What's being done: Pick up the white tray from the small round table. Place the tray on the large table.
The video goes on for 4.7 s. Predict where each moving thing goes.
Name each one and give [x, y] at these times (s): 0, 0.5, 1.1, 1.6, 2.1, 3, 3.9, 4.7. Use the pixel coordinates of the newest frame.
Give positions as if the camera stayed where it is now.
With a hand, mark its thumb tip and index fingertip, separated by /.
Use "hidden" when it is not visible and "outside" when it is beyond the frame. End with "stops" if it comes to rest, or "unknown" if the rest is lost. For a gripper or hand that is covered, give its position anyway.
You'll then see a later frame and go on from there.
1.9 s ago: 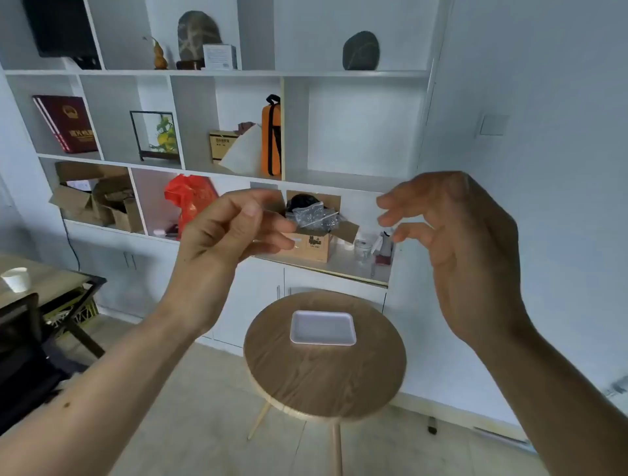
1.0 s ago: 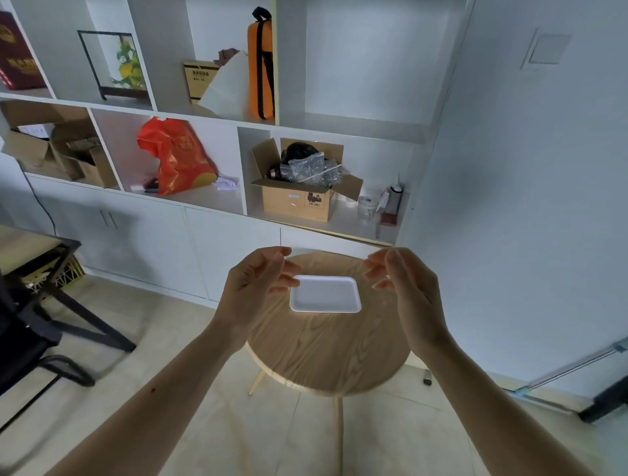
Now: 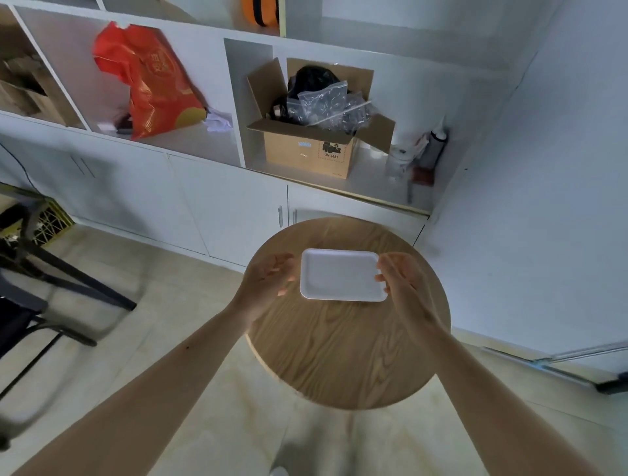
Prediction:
white rectangular tray: [342, 275] [342, 275] [342, 273] [342, 280] [338, 279] [259, 251] [66, 313] outside
left hand: [295, 262]/[298, 260] [305, 252]/[303, 254] [308, 261]/[302, 264] [307, 273]/[301, 273] [304, 271]/[298, 270] [223, 262]/[207, 257] outside outside
right hand: [382, 256]/[377, 261] [372, 247]/[377, 253] [360, 259]/[379, 272] [362, 272]/[389, 275] [364, 273]/[379, 280] [292, 237]/[303, 232] [107, 281]/[120, 270] outside

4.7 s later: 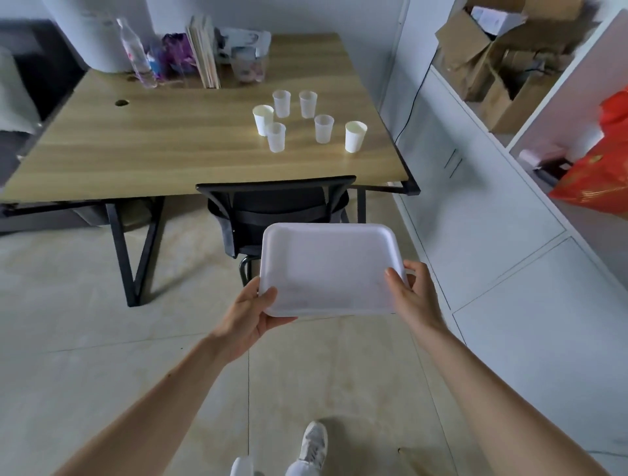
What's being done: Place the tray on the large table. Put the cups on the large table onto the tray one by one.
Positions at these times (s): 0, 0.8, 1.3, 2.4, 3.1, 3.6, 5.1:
white rectangular tray: [332, 269] [271, 174] [255, 147] [215, 88] [213, 89] [221, 107] [238, 122]
white paper cup: [263, 120] [263, 120] [263, 120] [263, 120] [263, 114] [250, 88] [220, 106]
left hand: [277, 289]/[286, 279] [225, 190]/[234, 185] [213, 161]/[222, 157] [183, 99]/[190, 96] [191, 100]/[194, 95] [198, 117]/[201, 112] [212, 128]/[217, 127]
right hand: [389, 269]/[399, 263] [318, 171]/[327, 169] [297, 143]/[307, 144] [273, 90]/[281, 103] [252, 119]/[269, 110] [239, 91]/[257, 85] [270, 103]/[288, 91]

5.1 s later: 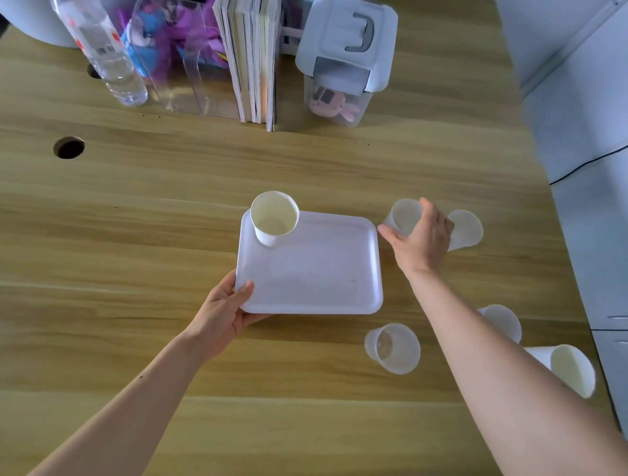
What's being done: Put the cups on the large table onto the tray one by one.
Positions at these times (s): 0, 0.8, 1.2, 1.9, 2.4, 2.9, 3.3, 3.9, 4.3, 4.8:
white rectangular tray: [309, 263] [339, 258] [347, 258] [356, 249] [358, 250] [363, 248] [379, 250] [380, 254] [366, 248] [358, 263]
white paper cup: [274, 218] [305, 205] [314, 204] [325, 199] [326, 199] [333, 199] [348, 197] [348, 198] [338, 197] [329, 212]
translucent plastic cup: [403, 218] [356, 213] [359, 212] [364, 208] [365, 208] [372, 208] [388, 207] [390, 209] [379, 207] [369, 218]
translucent plastic cup: [463, 230] [463, 230] [463, 230] [456, 223] [453, 224] [461, 208] [443, 215] [445, 221] [428, 219] [414, 230]
left hand: [253, 282]/[263, 267] [280, 270]/[292, 259] [287, 268]/[298, 257] [303, 259]/[312, 247] [304, 260]/[312, 247] [309, 259]/[318, 248] [320, 259]/[331, 249] [319, 262]/[330, 251] [312, 261]/[322, 250] [308, 274]/[318, 262]
right hand: [380, 225]/[423, 201] [338, 233]/[363, 181] [345, 237]/[376, 180] [447, 236]/[477, 213] [439, 234]/[472, 209] [444, 218]/[489, 188] [429, 230]/[471, 185] [436, 242]/[481, 194] [412, 313]/[442, 268] [375, 378]/[401, 318]

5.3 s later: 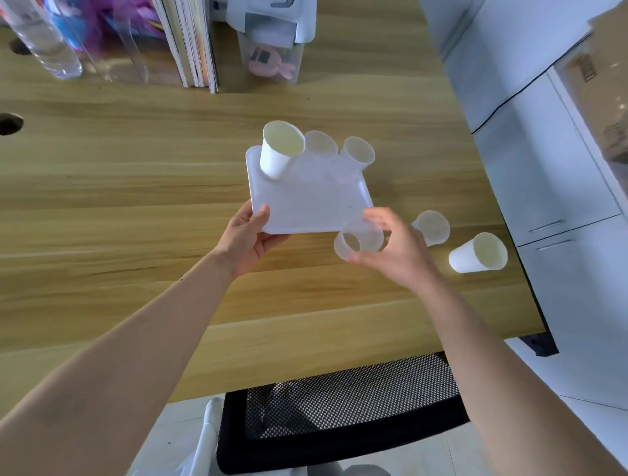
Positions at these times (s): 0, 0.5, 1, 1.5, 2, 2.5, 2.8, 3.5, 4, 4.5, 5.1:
white rectangular tray: [310, 191] [341, 205] [349, 204] [349, 194] [349, 192] [356, 187] [361, 191] [368, 199] [386, 209] [392, 212] [403, 209]
white paper cup: [281, 148] [313, 157] [323, 154] [324, 147] [324, 145] [332, 138] [338, 140] [345, 146] [368, 160] [375, 162] [382, 154]
translucent plastic cup: [317, 153] [352, 159] [363, 159] [359, 156] [357, 156] [366, 148] [375, 150] [382, 156] [401, 172] [406, 174] [420, 167]
translucent plastic cup: [353, 158] [391, 169] [402, 170] [397, 163] [394, 161] [406, 156] [418, 155] [427, 164] [439, 184] [443, 187] [463, 178]
translucent plastic cup: [358, 240] [321, 201] [323, 197] [321, 189] [320, 185] [327, 180] [332, 184] [338, 189] [359, 199] [365, 200] [371, 196]
translucent plastic cup: [430, 229] [430, 229] [430, 229] [430, 229] [427, 228] [418, 194] [385, 189] [381, 199] [398, 210] [403, 212] [414, 209]
white paper cup: [480, 254] [480, 254] [480, 254] [480, 254] [480, 254] [480, 254] [480, 254] [480, 254] [477, 253] [484, 238] [456, 219]
left hand: [269, 207]/[279, 198] [294, 218]/[305, 208] [301, 218]/[311, 209] [304, 206]/[313, 199] [304, 202]/[313, 195] [310, 197]/[319, 190] [314, 200]/[323, 193] [318, 206]/[328, 198] [340, 214]/[349, 208] [346, 214]/[354, 209] [351, 212]/[361, 206]
right hand: [346, 258]/[364, 211] [306, 224]/[327, 178] [308, 223]/[334, 176] [399, 230]/[433, 198] [410, 234]/[439, 207] [400, 207]/[425, 169] [367, 207]/[388, 163] [383, 222]/[414, 172] [460, 250]/[502, 227] [471, 238]/[510, 214] [442, 228]/[480, 184]

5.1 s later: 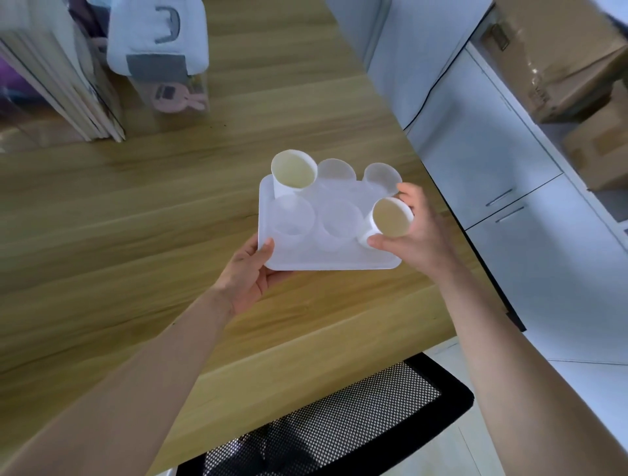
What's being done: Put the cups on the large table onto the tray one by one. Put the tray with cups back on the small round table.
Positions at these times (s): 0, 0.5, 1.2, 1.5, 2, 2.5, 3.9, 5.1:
white rectangular tray: [329, 225] [327, 224] [346, 233] [371, 252] [458, 349] outside hidden hidden
white paper cup: [293, 174] [290, 170] [309, 169] [340, 178] [450, 246] [621, 456] hidden hidden
translucent plastic cup: [335, 179] [332, 176] [356, 179] [389, 195] [501, 283] outside hidden hidden
translucent plastic cup: [380, 182] [382, 179] [410, 189] [448, 214] [573, 338] outside hidden hidden
translucent plastic cup: [292, 219] [289, 218] [301, 219] [326, 229] [411, 298] outside outside hidden
translucent plastic cup: [339, 223] [338, 224] [354, 230] [381, 249] [469, 343] outside outside hidden
white paper cup: [388, 222] [387, 222] [412, 236] [444, 266] [553, 408] outside hidden hidden
left hand: [274, 240]/[286, 230] [269, 240]/[281, 230] [279, 241]/[293, 231] [300, 253]/[314, 242] [376, 319]/[396, 314] outside outside outside
right hand: [367, 238]/[396, 184] [369, 242]/[406, 187] [395, 279]/[403, 261] [413, 305]/[424, 288] [494, 432]/[509, 412] outside unknown

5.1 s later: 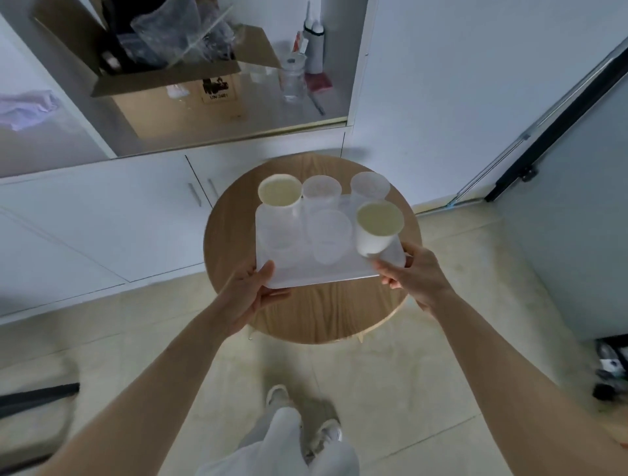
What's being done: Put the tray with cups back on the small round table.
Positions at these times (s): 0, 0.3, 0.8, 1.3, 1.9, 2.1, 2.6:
white rectangular tray: [329, 241] [333, 221] [325, 206] [321, 212] [310, 224] stops
white paper cup: [281, 197] [288, 184] [286, 178] [282, 197] [273, 209] stops
translucent plastic cup: [322, 195] [324, 181] [316, 175] [306, 187] [296, 199] stops
translucent plastic cup: [369, 189] [367, 175] [351, 166] [336, 174] [323, 187] stops
translucent plastic cup: [282, 238] [294, 221] [294, 213] [295, 225] [286, 236] stops
translucent plastic cup: [329, 234] [334, 219] [328, 206] [322, 212] [310, 224] stops
white paper cup: [378, 227] [376, 209] [362, 195] [351, 198] [337, 208] stops
left hand: [275, 262]/[282, 253] [289, 246]/[292, 240] [295, 230]/[290, 224] [300, 240]/[292, 247] [289, 248]/[277, 257] stops
right hand: [371, 265]/[381, 249] [371, 240]/[379, 228] [361, 218]/[370, 205] [355, 220]/[362, 205] [341, 229]/[350, 217] stops

